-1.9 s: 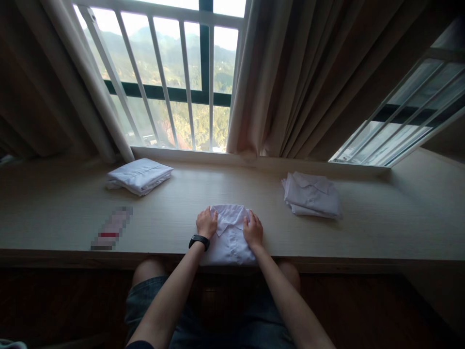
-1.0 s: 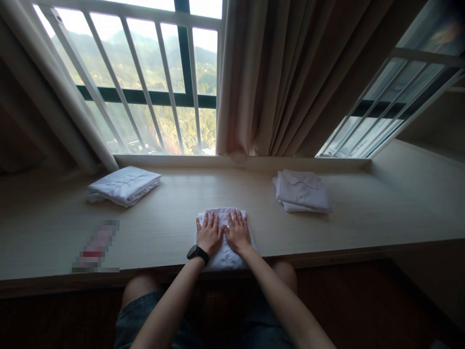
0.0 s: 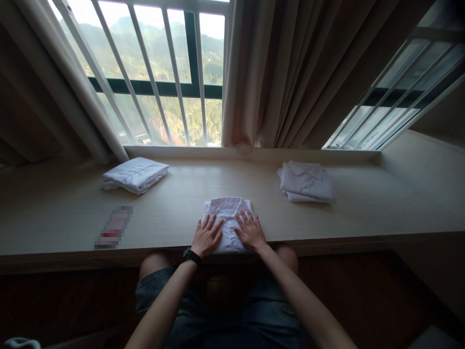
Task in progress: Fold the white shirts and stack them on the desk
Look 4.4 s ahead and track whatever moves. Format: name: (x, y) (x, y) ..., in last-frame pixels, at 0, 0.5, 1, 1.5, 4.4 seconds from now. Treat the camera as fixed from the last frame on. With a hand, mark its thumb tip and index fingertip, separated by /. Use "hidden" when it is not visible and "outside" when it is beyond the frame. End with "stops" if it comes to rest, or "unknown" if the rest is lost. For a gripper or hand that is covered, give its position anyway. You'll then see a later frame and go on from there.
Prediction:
white collared shirt: (229, 226) (230, 226) (232, 229) (233, 229) (310, 174)
left hand: (221, 234)/(224, 221) (216, 250)/(227, 234) (204, 258)/(204, 235) (205, 242)/(203, 238) (215, 221)/(214, 220)
right hand: (236, 231)/(236, 216) (242, 246)/(240, 231) (263, 259)/(266, 250) (249, 248)/(250, 248) (316, 171)/(311, 165)

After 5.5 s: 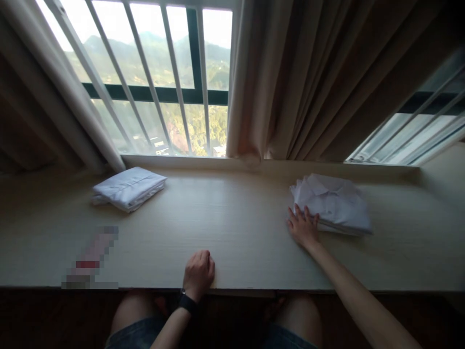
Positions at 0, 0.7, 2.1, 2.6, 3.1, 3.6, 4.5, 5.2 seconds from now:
white long-sleeved shirt: (131, 186) (132, 186) (231, 194) (220, 193) (206, 238) (242, 263) (218, 271) (219, 297)
left hand: (208, 259)/(211, 260) (140, 191)/(135, 191) (172, 101)/(184, 41) (161, 151)/(164, 128) (190, 172)/(181, 182) (231, 288)/(230, 250) (149, 252)/(170, 229) unknown
right hand: (288, 220)/(287, 209) (253, 226)/(253, 218) (244, 237)/(234, 230) (314, 202)/(297, 187) (249, 288)/(245, 266) (289, 166)/(287, 165) unknown

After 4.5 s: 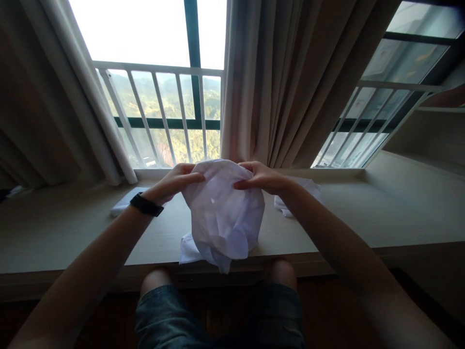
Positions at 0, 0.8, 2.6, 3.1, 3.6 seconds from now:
white long-sleeved shirt: (224, 211) (225, 223) (240, 208) (223, 184) (226, 152)
left hand: (206, 178)/(208, 177) (225, 174)/(230, 178) (150, 148)/(141, 146) (180, 107)/(173, 113) (165, 145)/(163, 145)
right hand: (237, 188)/(232, 182) (230, 190)/(227, 172) (347, 116)/(373, 115) unknown

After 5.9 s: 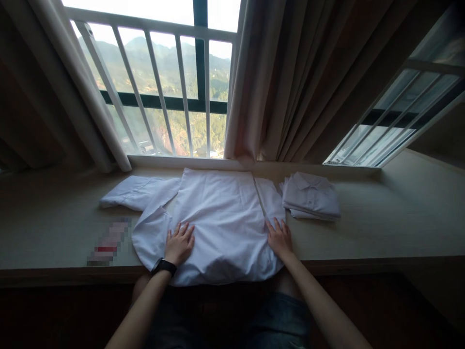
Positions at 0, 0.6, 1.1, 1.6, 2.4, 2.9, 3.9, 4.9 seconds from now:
left hand: (194, 237)/(196, 226) (192, 237)/(194, 228) (191, 237)/(193, 227) (193, 237)/(194, 225) (194, 236)/(194, 224) (200, 234)/(200, 223) (219, 211)/(217, 203) (218, 212)/(219, 204)
right hand: (272, 232)/(267, 221) (299, 242)/(303, 233) (282, 210)/(280, 210) (374, 244)/(358, 236) (387, 231)/(390, 234) (404, 211)/(397, 207) (255, 144)/(251, 146) (258, 214)/(258, 211)

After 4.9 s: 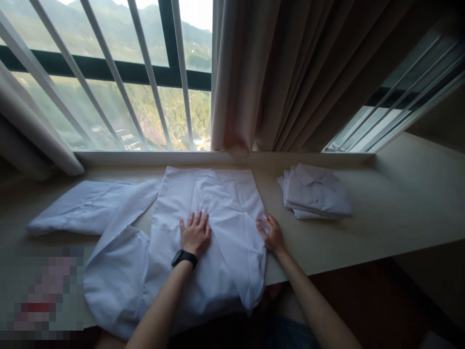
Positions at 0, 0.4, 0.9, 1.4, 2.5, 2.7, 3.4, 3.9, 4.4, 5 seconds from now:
white long-sleeved shirt: (202, 244) (204, 246) (211, 242) (215, 236) (205, 245) (204, 248) (204, 248) (203, 248) (192, 246) (190, 249)
left hand: (208, 226)/(209, 214) (208, 225)/(208, 215) (209, 187)/(208, 185) unknown
right hand: (259, 224)/(258, 219) (260, 233)/(263, 235) (258, 230)/(262, 234) (262, 227)/(263, 229) (265, 232)/(266, 234) (263, 229)/(266, 233) (264, 225)/(266, 221) (259, 215)/(258, 212) (223, 209)/(224, 206) (253, 279)/(255, 263)

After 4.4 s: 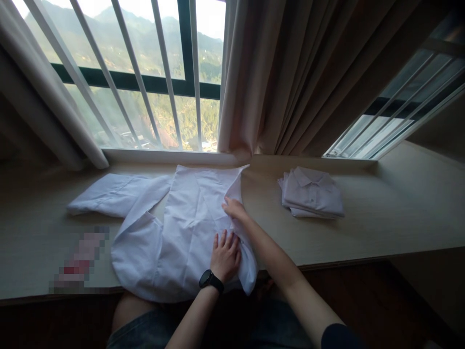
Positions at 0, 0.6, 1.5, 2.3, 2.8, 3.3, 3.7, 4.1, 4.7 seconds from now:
white long-sleeved shirt: (198, 231) (197, 232) (199, 239) (202, 241) (203, 241) (210, 246) (215, 244) (224, 239) (216, 242)
left hand: (240, 251)/(241, 238) (235, 251)/(239, 235) (235, 247)/(236, 238) (170, 271)/(160, 259) unknown
right hand: (226, 202)/(227, 200) (249, 261)/(251, 248) (258, 286)/(257, 291) (231, 245)/(226, 231) (231, 231)/(227, 222) (239, 243)/(233, 232) (237, 238)/(239, 225) (237, 250)/(241, 236) (255, 229)/(252, 219)

